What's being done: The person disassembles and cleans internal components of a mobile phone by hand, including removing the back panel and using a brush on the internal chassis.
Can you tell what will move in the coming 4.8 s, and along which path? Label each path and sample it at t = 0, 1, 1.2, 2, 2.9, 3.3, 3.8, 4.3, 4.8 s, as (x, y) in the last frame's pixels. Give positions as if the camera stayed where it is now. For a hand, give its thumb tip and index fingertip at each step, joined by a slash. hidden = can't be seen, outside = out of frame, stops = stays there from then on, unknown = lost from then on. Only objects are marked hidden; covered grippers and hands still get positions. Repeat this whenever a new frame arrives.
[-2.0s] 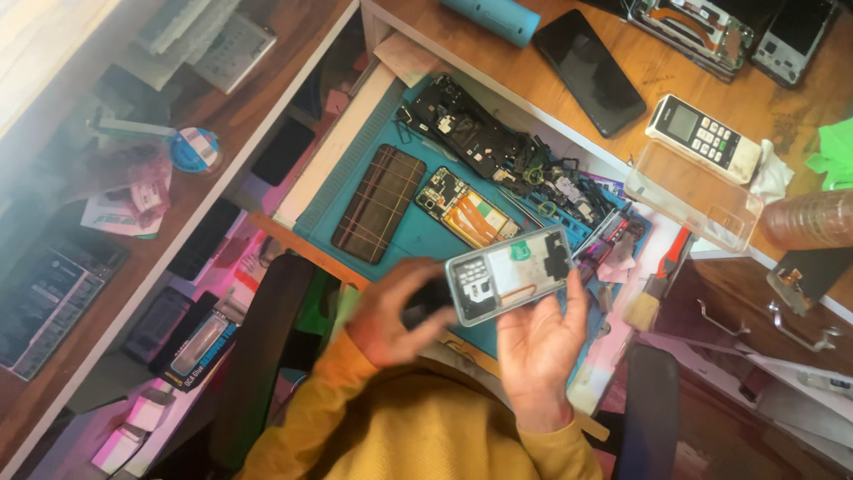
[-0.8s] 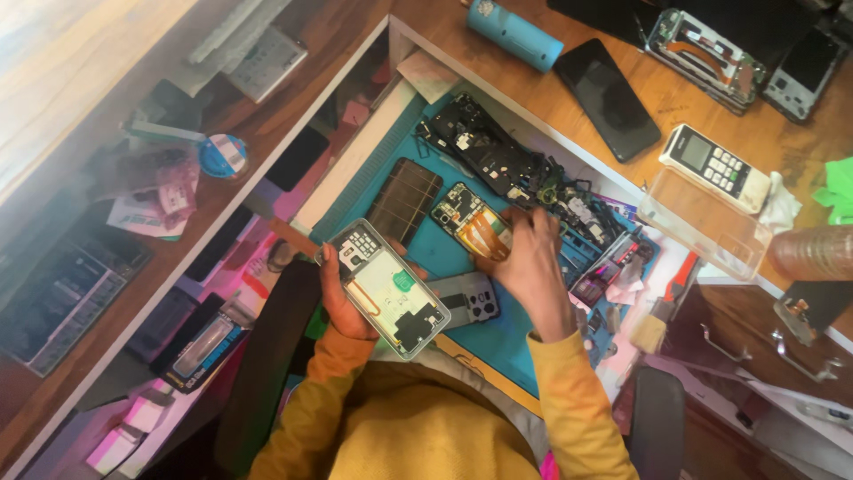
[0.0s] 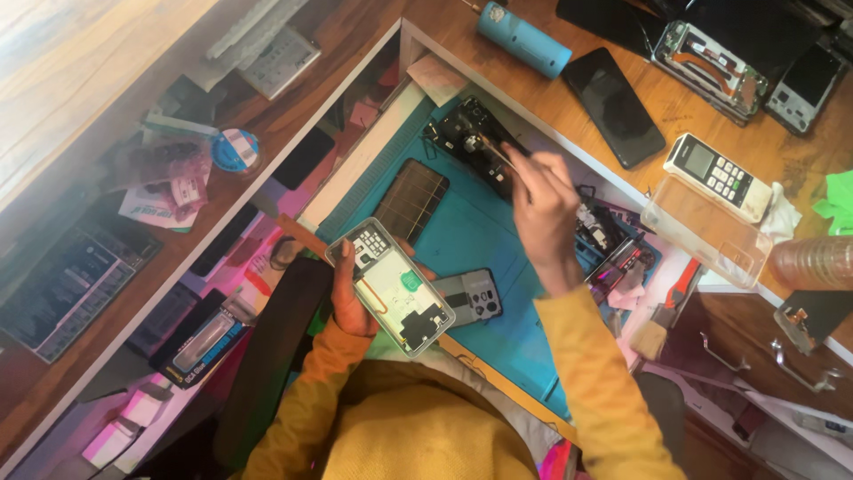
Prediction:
opened phone chassis with green sticker: (391, 287) (395, 285) (391, 283) (396, 283) (517, 291) stops
grey phone back panel: (460, 299) (460, 299) (469, 301) (466, 248) (466, 245) (461, 250) stops
light blue precision screwdriver: hidden hidden (572, 286) (572, 286) (572, 286) (573, 286) (602, 266) (593, 268) (568, 274)
left hand: (342, 241)/(406, 249) (355, 243)/(407, 246) (348, 243)/(401, 243) (351, 243)/(406, 234) (478, 281)/(466, 251) (476, 285)/(463, 258) (511, 304)/(518, 281) stops
right hand: (513, 170)/(513, 145) (462, 242)/(468, 202) (474, 335)/(450, 272) (497, 259)/(487, 203) (529, 313)/(545, 294) (555, 305)/(572, 294) (587, 276)/(616, 253) (580, 272)/(628, 240) (557, 271)/(584, 247)

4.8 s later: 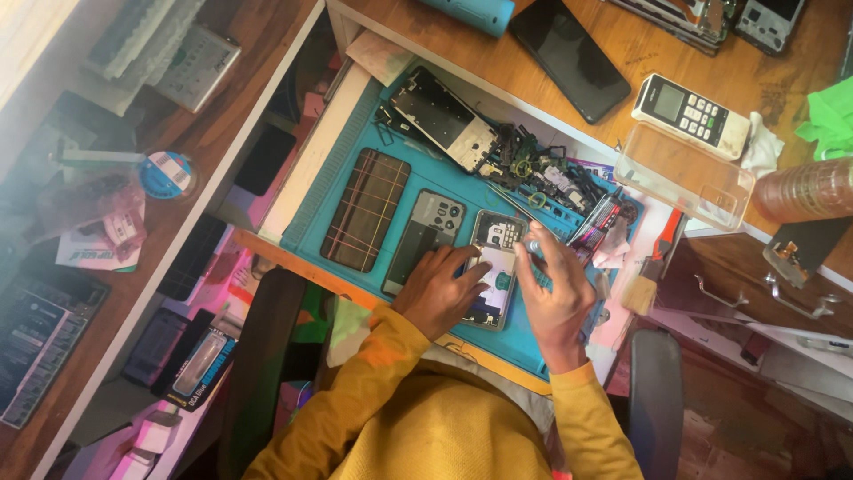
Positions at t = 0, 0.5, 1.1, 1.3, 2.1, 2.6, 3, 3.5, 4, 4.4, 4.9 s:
left hand: (482, 291)/(487, 267) (483, 289)/(487, 267) (483, 288)/(486, 267) (482, 291)/(487, 269) (481, 290)/(484, 269) (481, 291)/(484, 271) (481, 290)/(484, 271) (482, 290)/(483, 270) (460, 261)/(457, 252) (458, 260)/(457, 248) (487, 270)/(491, 259)
right hand: (522, 248)/(544, 220) (527, 248)/(543, 232) (538, 244)/(545, 221) (531, 243)/(542, 223) (544, 252)/(542, 228) (560, 255)/(546, 222) (552, 251)/(553, 221) (561, 253)/(560, 219) (553, 252)/(555, 222) (550, 250)/(557, 220) (545, 253)/(579, 217)

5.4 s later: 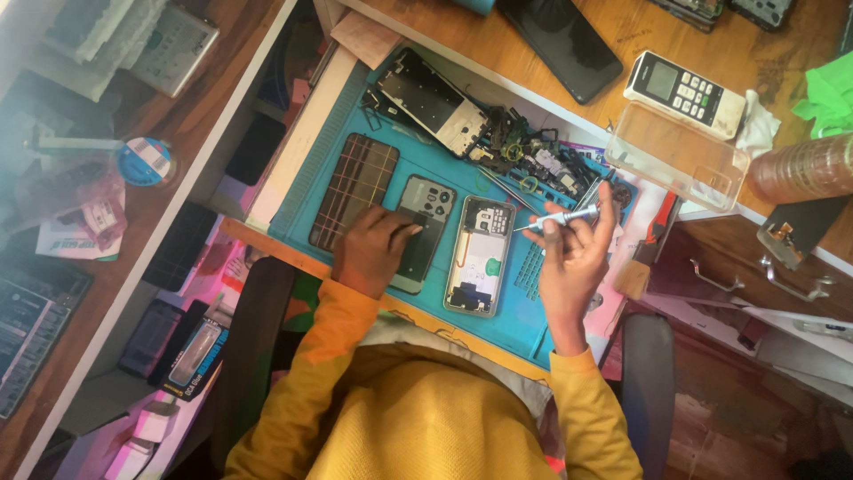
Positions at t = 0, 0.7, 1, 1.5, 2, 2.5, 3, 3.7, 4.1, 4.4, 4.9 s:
light blue precision screwdriver: (561, 219) (548, 206) (524, 209) (525, 217) (525, 218) (520, 215) (529, 215) (534, 217) (534, 218) (542, 216) (552, 204)
left hand: (415, 230)/(407, 222) (428, 239)/(424, 233) (464, 258)/(456, 248) (468, 260)/(459, 251) (483, 254)/(484, 227) (503, 230)/(526, 208) (512, 240)/(511, 190) (510, 245)/(503, 192) (511, 244)/(503, 203) (508, 243)/(506, 212) (480, 224)/(480, 214)
right hand: (548, 221)/(605, 186) (533, 211)/(570, 173) (506, 216)/(532, 192) (543, 227)/(537, 196) (519, 219)/(530, 197) (541, 231)/(528, 194) (550, 222)/(545, 182) (549, 220)/(553, 187) (557, 221)/(556, 182) (540, 218)/(572, 184) (547, 209)/(588, 175)

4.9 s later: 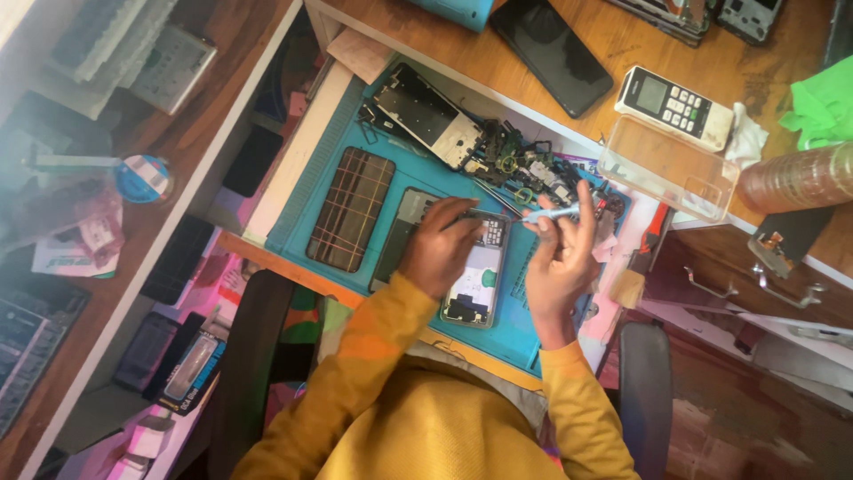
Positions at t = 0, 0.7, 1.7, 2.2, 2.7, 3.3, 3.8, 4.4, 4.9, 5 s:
light blue precision screwdriver: (552, 213) (526, 214) stops
left hand: (480, 232)/(480, 223) (430, 255)/(423, 242) (448, 277)/(447, 248) (440, 273)/(452, 249) (521, 225)/(530, 201) (530, 222)/(529, 202) (532, 230)/(528, 205) (486, 242)/(488, 216) (479, 247)/(475, 205) (479, 247)/(475, 205)
right hand: (547, 218)/(587, 185) (512, 212)/(527, 194) (512, 215)/(528, 195) (543, 229)/(538, 190) (530, 230)/(535, 191) (532, 225)/(539, 188) (538, 229)/(544, 185) (541, 216)/(549, 183) (538, 215)/(548, 183) (544, 219)/(548, 184)

